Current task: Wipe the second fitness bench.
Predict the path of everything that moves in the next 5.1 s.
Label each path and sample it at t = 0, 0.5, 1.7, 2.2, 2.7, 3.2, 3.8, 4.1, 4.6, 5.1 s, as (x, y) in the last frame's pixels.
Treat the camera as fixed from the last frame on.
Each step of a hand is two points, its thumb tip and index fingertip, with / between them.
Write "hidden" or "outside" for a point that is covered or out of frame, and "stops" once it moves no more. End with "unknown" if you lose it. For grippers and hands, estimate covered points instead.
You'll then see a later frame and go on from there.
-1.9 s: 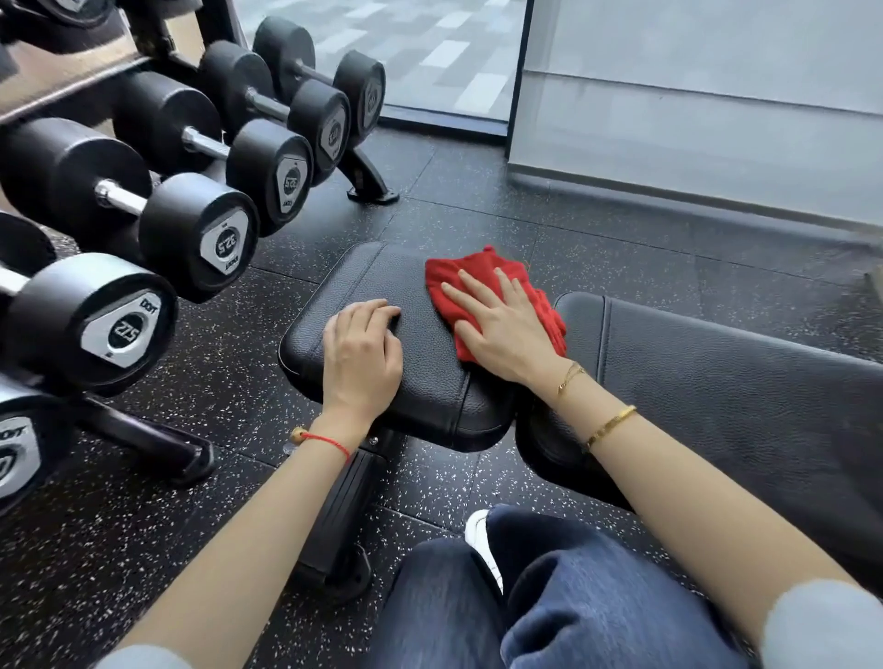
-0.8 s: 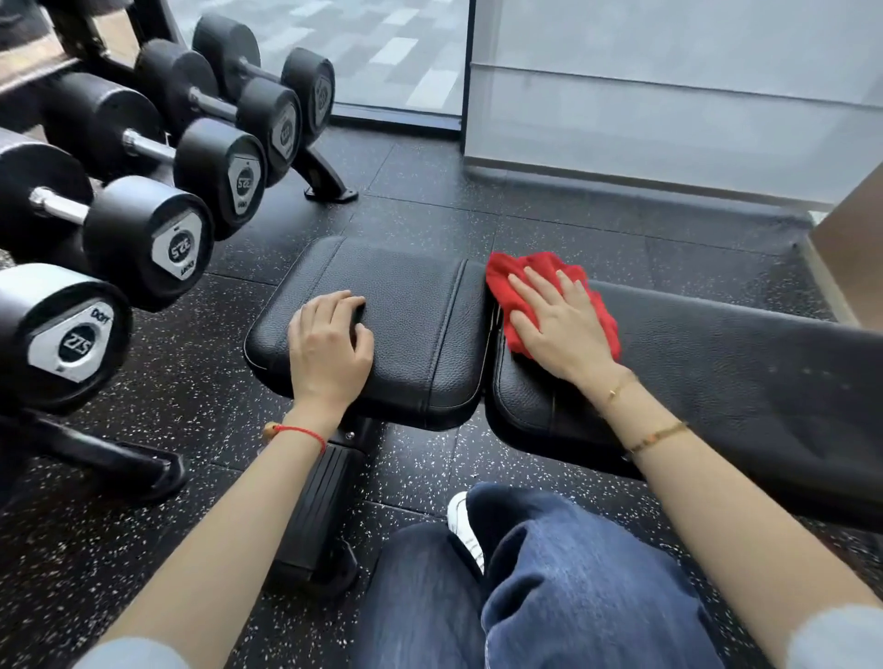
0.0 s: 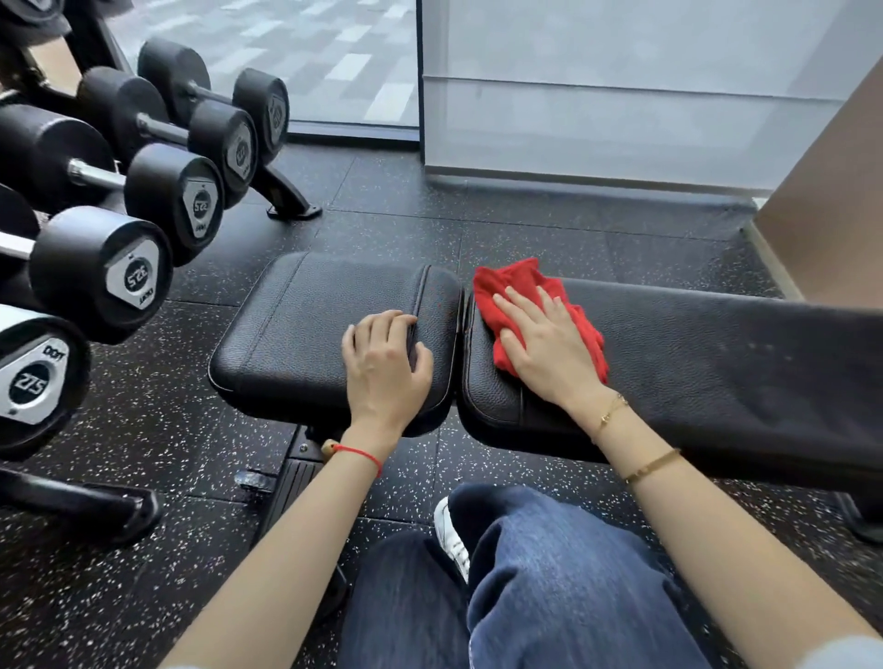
red towel: (538, 320) (588, 313) (627, 344) (604, 346) (711, 344) (718, 370) (717, 378) (793, 361) (763, 385) (743, 353)
left hand: (417, 346)/(410, 323) (417, 347)/(409, 323) (419, 348)/(408, 325) (427, 352)/(426, 326) (581, 357)/(578, 334) stops
right hand: (503, 331)/(497, 296) (552, 310)/(553, 278) (586, 349)/(585, 309) (564, 358)/(559, 316) (672, 342)/(672, 306) (681, 382)/(672, 340) (677, 394)/(666, 350) (747, 354)/(748, 318) (723, 395)/(713, 351) (699, 360)/(690, 321)

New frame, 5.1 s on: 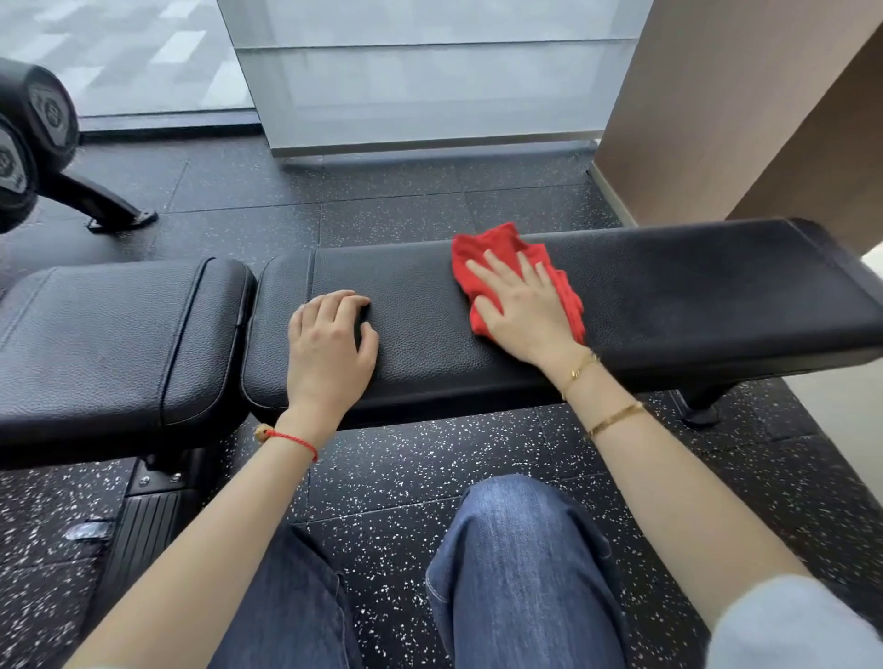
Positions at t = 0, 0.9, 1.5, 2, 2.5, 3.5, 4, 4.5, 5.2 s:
red towel: (516, 286) (481, 320) (484, 287) (617, 280) (615, 305) (618, 267) (503, 313) (381, 309) (302, 317)
left hand: (363, 326)/(360, 304) (363, 327)/(360, 304) (363, 327)/(360, 303) (431, 313)/(429, 296) (480, 315)/(479, 296) (451, 319)/(457, 306) (339, 326)/(343, 308) (275, 337)/(282, 315) (166, 347)/(181, 327)
right hand: (479, 300)/(470, 263) (452, 344)/(433, 303) (449, 303)/(439, 266) (582, 283)/(583, 250) (585, 319)/(574, 282) (582, 271)/(579, 239) (480, 339)/(457, 300) (357, 338)/(330, 301) (280, 342)/(248, 310)

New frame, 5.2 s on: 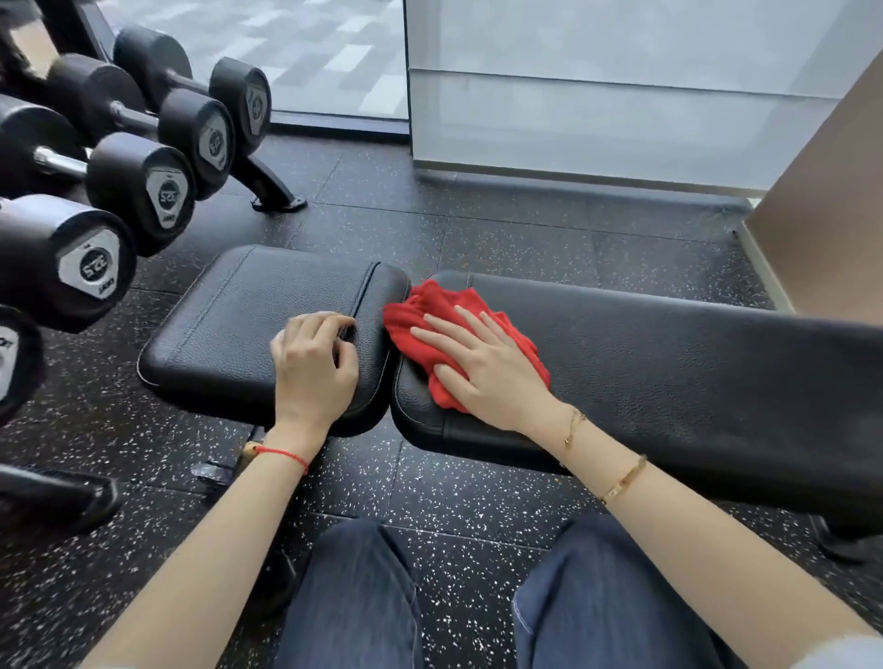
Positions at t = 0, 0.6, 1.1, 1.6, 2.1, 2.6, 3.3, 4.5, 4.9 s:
red towel: (464, 345) (432, 335) (360, 325) (341, 312) (453, 337) (478, 336) (545, 337) (557, 352) (559, 358)
left hand: (340, 345)/(353, 328) (342, 345)/(343, 323) (271, 334)/(262, 316) (267, 333)/(263, 315) (267, 334)/(262, 318) (322, 332)/(317, 313) (459, 353)/(462, 332) (458, 359)/(463, 340) (456, 356)/(461, 339)
right hand: (439, 365)/(417, 327) (404, 357)/(381, 323) (335, 353)/(308, 323) (313, 341)/(288, 310) (423, 354)/(410, 314) (444, 350)/(437, 309) (496, 368)/(502, 317) (543, 340)/(569, 317) (551, 343)/(575, 328)

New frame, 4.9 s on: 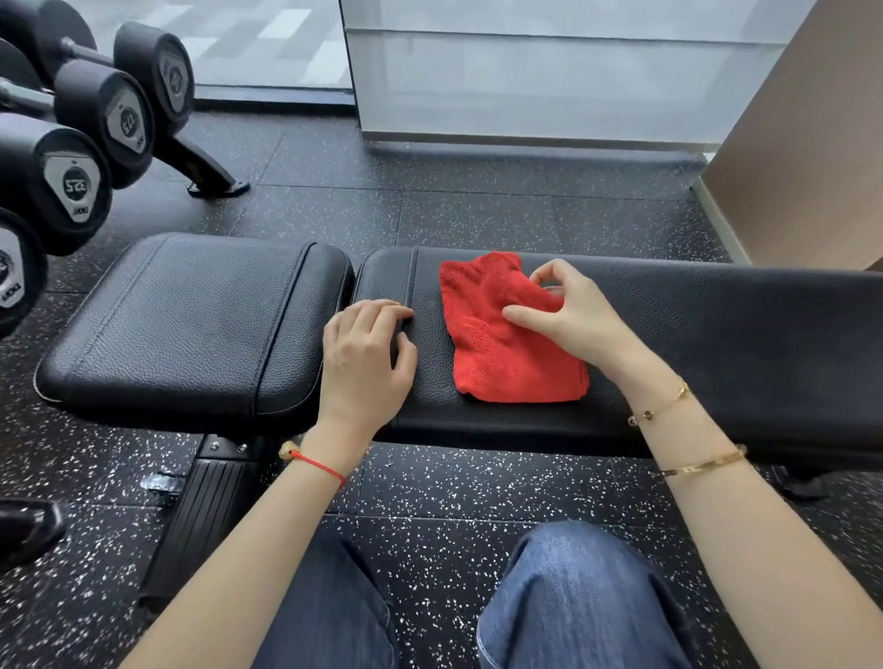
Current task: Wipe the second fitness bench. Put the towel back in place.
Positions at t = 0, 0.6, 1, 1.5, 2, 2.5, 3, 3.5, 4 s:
red towel: (510, 330) (601, 145) hidden hidden hidden hidden hidden hidden hidden
left hand: (400, 337)/(405, 318) (362, 120)/(385, 88) unknown
right hand: (500, 315)/(525, 296) (613, 73)/(573, 119) unknown

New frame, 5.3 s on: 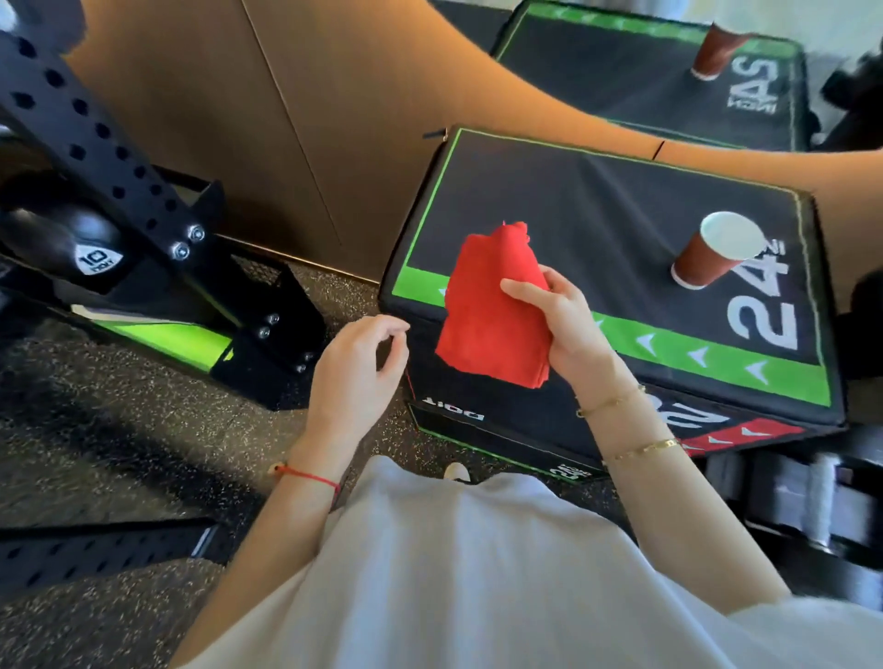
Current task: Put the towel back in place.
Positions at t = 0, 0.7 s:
red towel: (495, 309) (518, 260)
left hand: (396, 337)/(404, 329) (445, 243)/(453, 244)
right hand: (500, 287)/(507, 273) (530, 255)/(552, 235)

